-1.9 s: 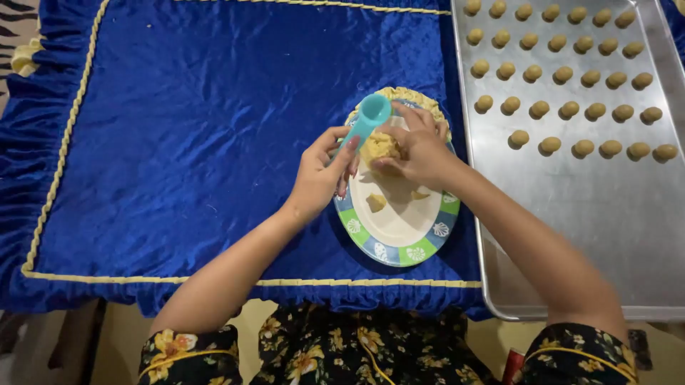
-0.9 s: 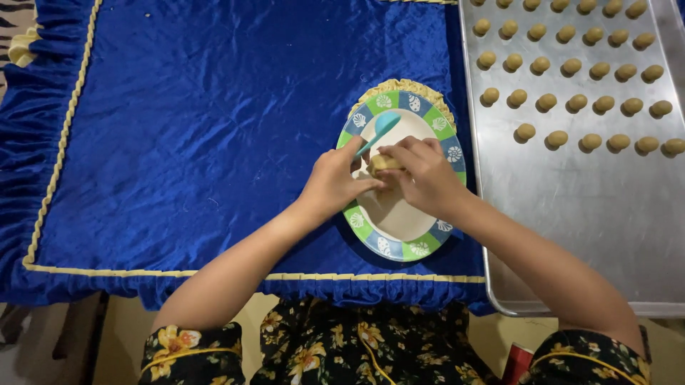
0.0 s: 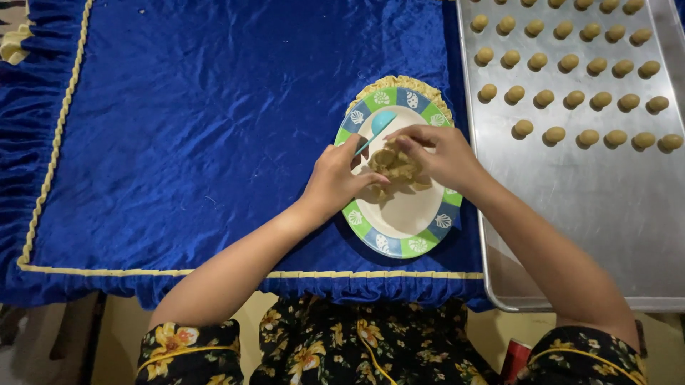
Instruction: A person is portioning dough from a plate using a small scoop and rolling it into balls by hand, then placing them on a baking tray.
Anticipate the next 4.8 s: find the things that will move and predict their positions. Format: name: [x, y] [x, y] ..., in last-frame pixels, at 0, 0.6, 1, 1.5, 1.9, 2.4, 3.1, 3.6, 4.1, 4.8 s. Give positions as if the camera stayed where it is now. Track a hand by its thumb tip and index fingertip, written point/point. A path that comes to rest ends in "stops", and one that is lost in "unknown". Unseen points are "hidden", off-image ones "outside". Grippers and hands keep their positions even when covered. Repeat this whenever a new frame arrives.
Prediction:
turquoise measuring scoop: [375, 132] [348, 114] [364, 132] [366, 139] [348, 129] [349, 132] [350, 139] [343, 139] [343, 142] [340, 158]
small chunk of dough: [401, 143] [414, 127] [414, 143] [408, 140] [403, 138] [401, 125] stops
left hand: [389, 183]/[366, 156] [380, 155]/[351, 146] [390, 168]/[364, 159] [391, 170]/[371, 169] [378, 156]/[360, 155] [384, 162]/[362, 158] [392, 169]/[366, 172] [386, 164]/[361, 173] [389, 164]/[361, 174] [375, 168]/[353, 182]
right hand: [399, 143]/[391, 139] [413, 131]/[408, 120] [399, 151]/[391, 132] [396, 157]/[391, 127] [412, 130]/[403, 113] [394, 151]/[371, 143] [384, 163]/[373, 155] [383, 158]/[373, 153] [391, 149]/[376, 161] [389, 162]/[375, 160]

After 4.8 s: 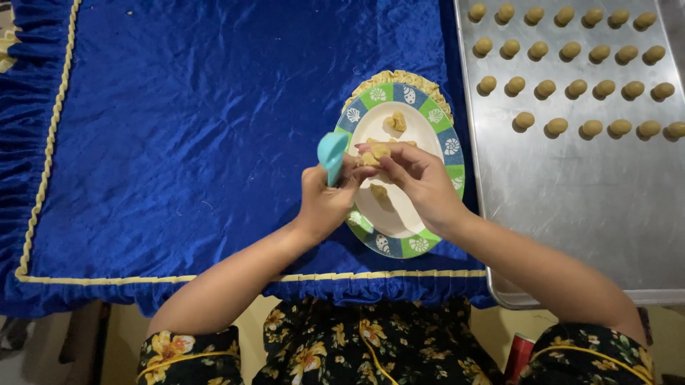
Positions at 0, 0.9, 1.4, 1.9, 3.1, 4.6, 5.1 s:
turquoise measuring scoop: [333, 157] [330, 144] [335, 128] [338, 122] [336, 123] [334, 116] [333, 114]
portion of dough: hidden hidden [406, 126] [414, 127] [420, 161] [431, 148] [416, 162]
left hand: [368, 166]/[347, 181] [377, 161]/[352, 176] [375, 155]/[349, 165] [359, 136]/[350, 154] [338, 140]/[346, 155] [327, 129]/[340, 139] [328, 131]/[342, 136]
right hand: [381, 160]/[368, 158] [383, 152]/[370, 160] [405, 131]/[397, 126] [412, 121]/[402, 118] [417, 170]/[410, 149] [436, 149]/[421, 135] [422, 174]/[403, 149]

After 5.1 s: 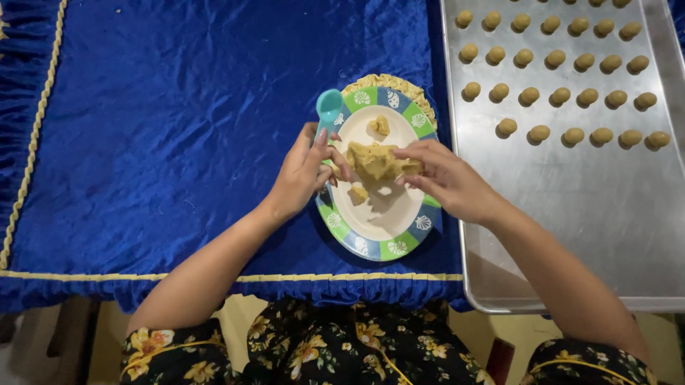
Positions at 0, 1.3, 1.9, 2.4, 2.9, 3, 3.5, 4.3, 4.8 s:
turquoise measuring scoop: [326, 115] [321, 111] [321, 110] [332, 117] [340, 125] [341, 125] [348, 130] [350, 132] [352, 134]
portion of dough: [410, 165] [378, 185] [401, 179] [411, 161] [410, 174] [415, 165] stops
left hand: [321, 132]/[336, 137] [320, 131]/[335, 132] [320, 129]/[334, 131] [327, 135]/[340, 140] [338, 139]/[347, 152] [338, 138]/[346, 152] [343, 144]/[349, 158] stops
right hand: [416, 177]/[398, 152] [386, 193]/[375, 175] [395, 180]/[385, 179] [400, 184]/[390, 136] [412, 171]/[400, 166] [410, 171]/[393, 157] [409, 160]/[399, 158] [408, 172]/[399, 162] [401, 175]/[398, 148]

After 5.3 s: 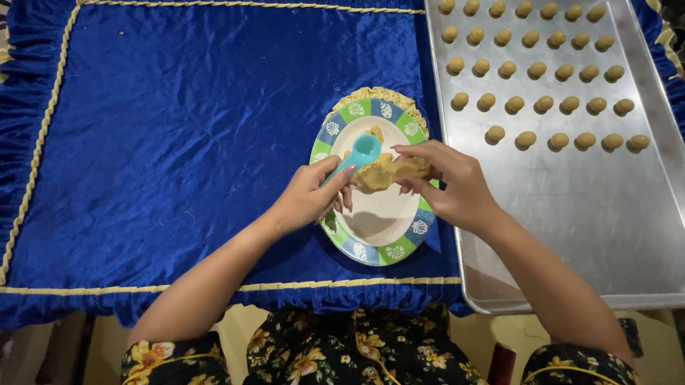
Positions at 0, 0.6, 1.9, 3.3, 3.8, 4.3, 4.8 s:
turquoise measuring scoop: [354, 159] [368, 190] [371, 193] [369, 196] [370, 196] [379, 216] [375, 218]
portion of dough: [411, 168] [392, 179] [396, 181] [393, 179] [395, 176] [397, 174] [399, 172]
left hand: [349, 171]/[347, 189] [367, 195]/[365, 212] [371, 200]/[367, 216] [362, 189]/[371, 209] [362, 190]/[366, 212] [375, 216]/[359, 216] [364, 196]/[347, 184]
right hand: [403, 178]/[396, 147] [386, 189]/[381, 163] [394, 177]/[389, 160] [391, 189]/[382, 156] [388, 185]/[381, 179] [421, 159]/[409, 152] [399, 178]/[387, 156]

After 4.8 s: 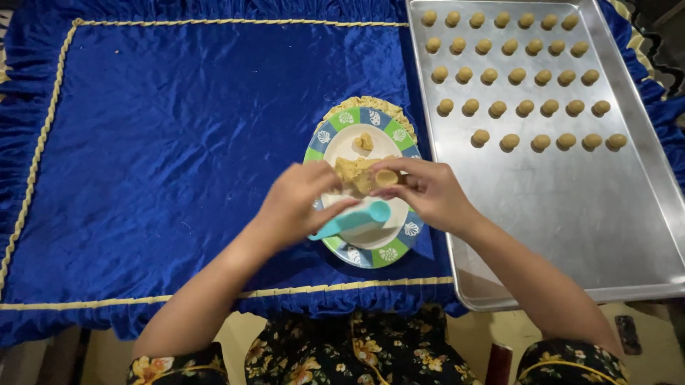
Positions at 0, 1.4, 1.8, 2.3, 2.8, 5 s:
portion of dough: [386, 179] [358, 125] [367, 126] hidden hidden hidden
left hand: [353, 203]/[337, 192] [345, 56]/[371, 45] [357, 61]/[382, 54] [351, 100]/[396, 55] [416, 131]/[418, 80] [414, 119]/[425, 85]
right hand: [386, 185]/[375, 163] [522, 149]/[494, 138] [506, 124]/[509, 92] [366, 237]/[339, 157] [363, 243]/[333, 163] [362, 259]/[324, 182]

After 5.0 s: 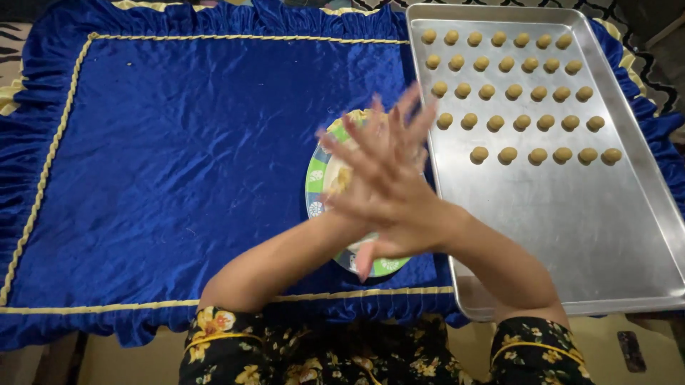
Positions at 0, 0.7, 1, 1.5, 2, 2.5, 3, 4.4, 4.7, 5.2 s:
left hand: [409, 132]/[419, 100] [376, 116]/[407, 81] [365, 106]/[415, 84] [350, 103]/[391, 72] [420, 134]/[429, 96] [418, 144]/[442, 124] [384, 118]/[441, 119] [430, 137]/[451, 100] [385, 117]/[415, 91] [379, 104]/[423, 81]
right hand: [359, 265]/[322, 190] [355, 227]/[331, 157] [369, 205]/[359, 118] [356, 242]/[327, 168] [354, 264]/[311, 191] [378, 234]/[346, 155] [375, 220]/[353, 130] [360, 261]/[325, 191] [368, 232]/[342, 151] [363, 245]/[325, 175]

